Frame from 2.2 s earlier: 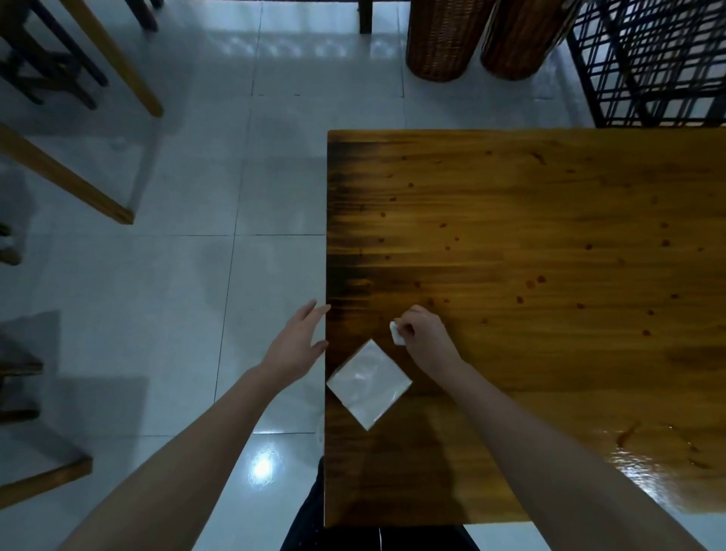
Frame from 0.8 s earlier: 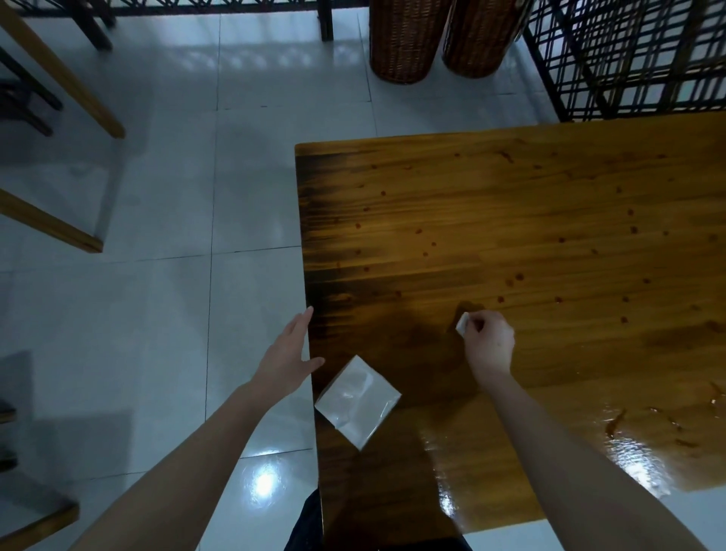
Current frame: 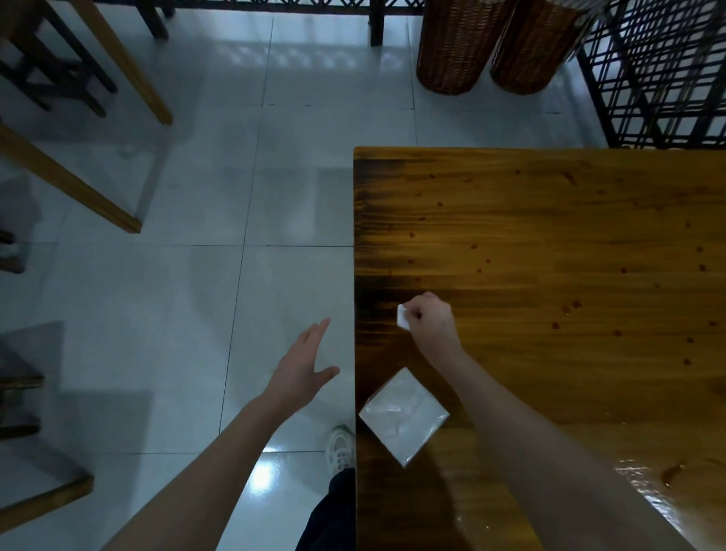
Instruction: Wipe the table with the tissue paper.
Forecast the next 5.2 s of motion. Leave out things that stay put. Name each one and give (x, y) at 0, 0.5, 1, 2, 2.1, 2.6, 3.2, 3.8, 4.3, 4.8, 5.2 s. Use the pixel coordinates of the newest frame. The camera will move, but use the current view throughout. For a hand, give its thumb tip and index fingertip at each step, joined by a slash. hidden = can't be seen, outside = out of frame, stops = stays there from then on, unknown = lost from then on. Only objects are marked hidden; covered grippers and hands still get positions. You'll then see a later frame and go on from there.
small crumpled white tissue: (403, 317) (402, 303) (396, 312) (419, 302) (418, 303) (414, 247) (481, 269) (468, 279) (444, 237) (391, 232) (411, 242)
left hand: (338, 366)/(325, 316) (338, 351)/(326, 304) (363, 325)/(351, 282) (353, 318)/(335, 278) (359, 314)/(341, 275) (375, 292)/(355, 252) (385, 286)/(375, 245) (386, 287)/(369, 241) stops
right hand: (407, 310)/(401, 315) (409, 298)/(402, 300) (402, 307)/(395, 304) (426, 299)/(417, 299) (427, 301)/(417, 297) (423, 236)/(416, 236) (492, 264)/(489, 261) (478, 278)/(469, 275) (458, 232)/(447, 231) (404, 225)/(395, 231) (422, 233)/(412, 239)

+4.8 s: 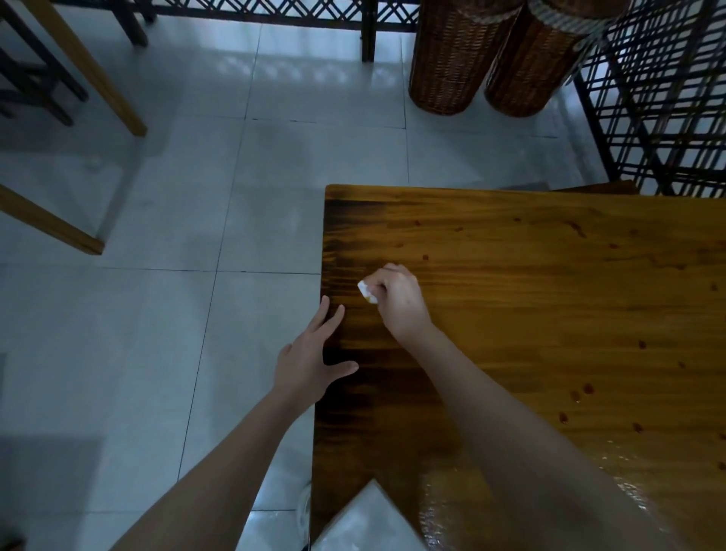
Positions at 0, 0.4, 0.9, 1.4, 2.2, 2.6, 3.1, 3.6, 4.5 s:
small crumpled white tissue: (366, 292) (390, 305) (363, 295) (432, 264) (388, 252) (398, 234) (406, 245) (471, 229) (438, 216)
left hand: (358, 361)/(340, 302) (359, 360)/(340, 301) (359, 360)/(340, 302) (358, 361)/(340, 301) (358, 361)/(340, 303) (360, 361)/(342, 303) (358, 361)/(341, 302) (360, 355)/(341, 293) (395, 294)/(392, 253)
right hand: (383, 285)/(371, 291) (404, 296)/(391, 301) (371, 294)/(364, 290) (445, 259)/(436, 258) (398, 253)/(390, 249) (410, 235)/(403, 229) (420, 248)/(410, 248) (484, 225)/(477, 232) (452, 217)/(445, 218)

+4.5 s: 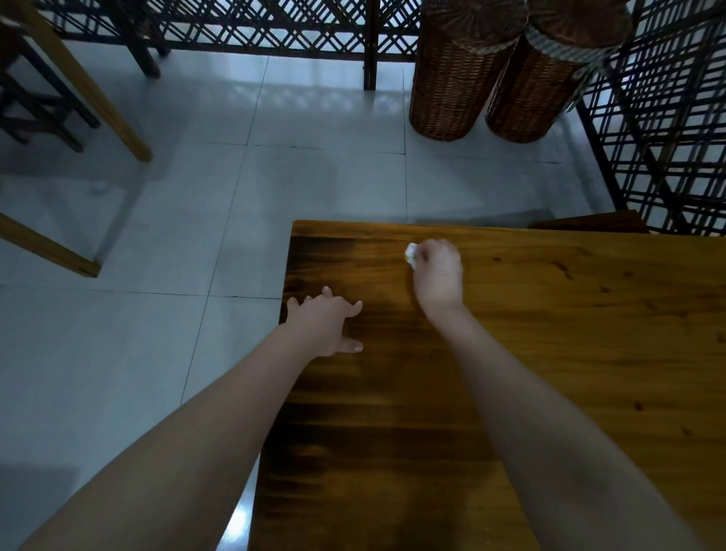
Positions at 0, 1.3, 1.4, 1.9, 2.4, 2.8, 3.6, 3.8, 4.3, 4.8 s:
small crumpled white tissue: (411, 255) (429, 405) (441, 426) (525, 538) (536, 492) (593, 449) (597, 455) (566, 450) (610, 508) outside
left hand: (358, 341)/(359, 294) (370, 386)/(370, 337) (373, 410)/(376, 359) (399, 506)/(406, 443) (423, 505)/(416, 442) (457, 486)/(442, 428) (471, 502)/(450, 442) (472, 503)/(451, 443) (502, 513)/(476, 452) outside/(491, 508)
right hand: (425, 256)/(418, 257) (450, 408)/(442, 398) (461, 430)/(454, 419) outside/(544, 529) (553, 500)/(545, 486) (617, 457)/(601, 446) (624, 462)/(604, 453) (589, 459)/(572, 445) (638, 519)/(612, 504) outside

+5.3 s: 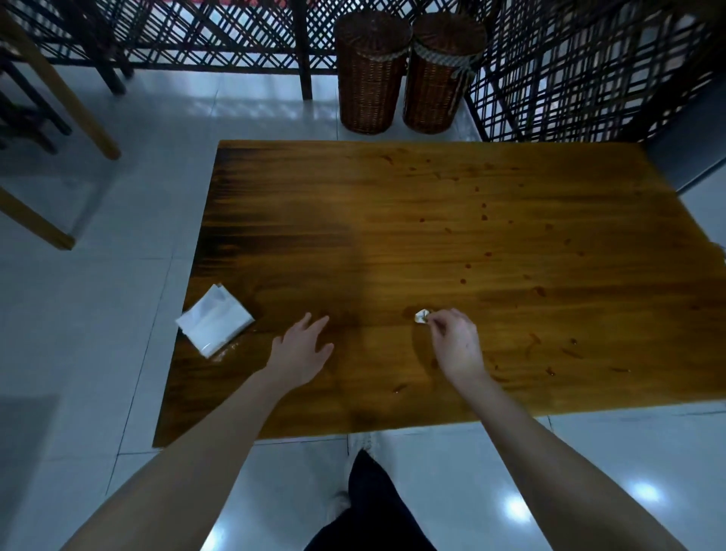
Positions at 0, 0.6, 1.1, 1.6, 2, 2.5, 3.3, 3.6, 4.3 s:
small crumpled white tissue: (422, 316) (571, 380) outside outside outside outside hidden hidden hidden
left hand: (332, 340)/(324, 313) (463, 383)/(453, 344) outside/(711, 378) outside outside outside outside outside (632, 499)/(577, 469)
right hand: (435, 322)/(429, 316) (591, 392)/(580, 382) outside outside outside outside outside outside (694, 414)/(663, 386)

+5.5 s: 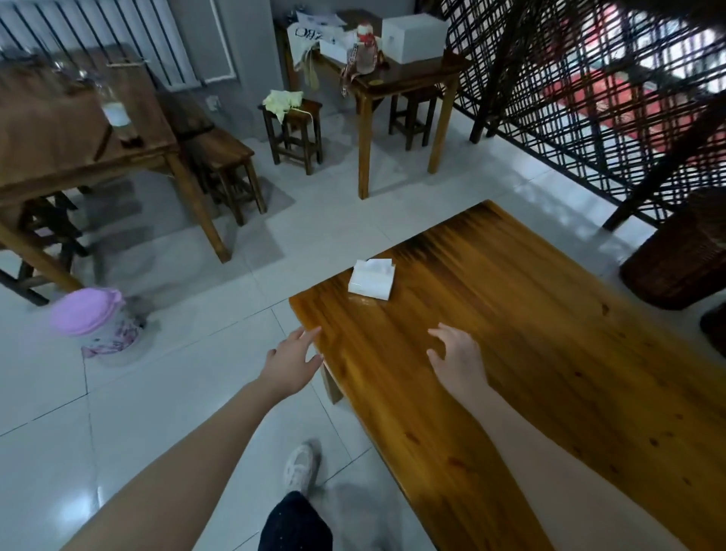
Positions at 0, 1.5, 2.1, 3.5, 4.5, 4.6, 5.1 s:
white tissue sheet: hidden (380, 256) (384, 264) (410, 244) (479, 349) (481, 362) (460, 378)
left hand: (322, 351)/(316, 325) (354, 286)/(360, 254) (367, 301)/(367, 262) (377, 288)/(377, 266) (412, 323)/(435, 289) (416, 332)/(441, 297) (416, 348)/(443, 316)
right hand: (430, 347)/(430, 327) (376, 255)/(382, 251) (382, 263)/(385, 260) (436, 245)/(429, 237) (519, 356)/(516, 352) (525, 374)/(522, 371) (477, 391)/(474, 385)

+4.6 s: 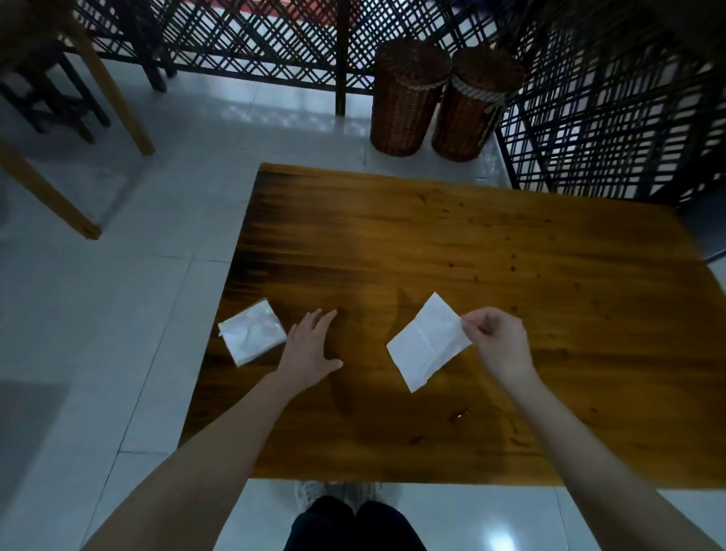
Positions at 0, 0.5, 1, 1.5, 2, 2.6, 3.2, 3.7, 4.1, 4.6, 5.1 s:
white tissue sheet: (427, 341) (409, 358) (407, 352) (400, 368) (401, 401) (409, 435) (476, 417) (401, 428) (518, 402) (460, 418) (531, 430)
left hand: (342, 359)/(332, 306) (355, 372)/(346, 320) (340, 372)/(328, 323) (338, 370)/(325, 325) (353, 388)/(346, 342) (364, 409)/(366, 364) (368, 413)/(370, 367) (373, 415)/(374, 367) (382, 407)/(383, 359) (401, 405)/(402, 359) (413, 409)/(413, 364)
right hand: (464, 321)/(461, 320) (429, 355)/(424, 353) (411, 368)/(412, 332) (409, 366)/(405, 352) (410, 408)/(403, 393) (418, 446)/(408, 438) (480, 427)/(475, 426) (407, 443)/(401, 438) (521, 414)/(514, 414) (462, 426)/(456, 427) (534, 441)/(525, 438)

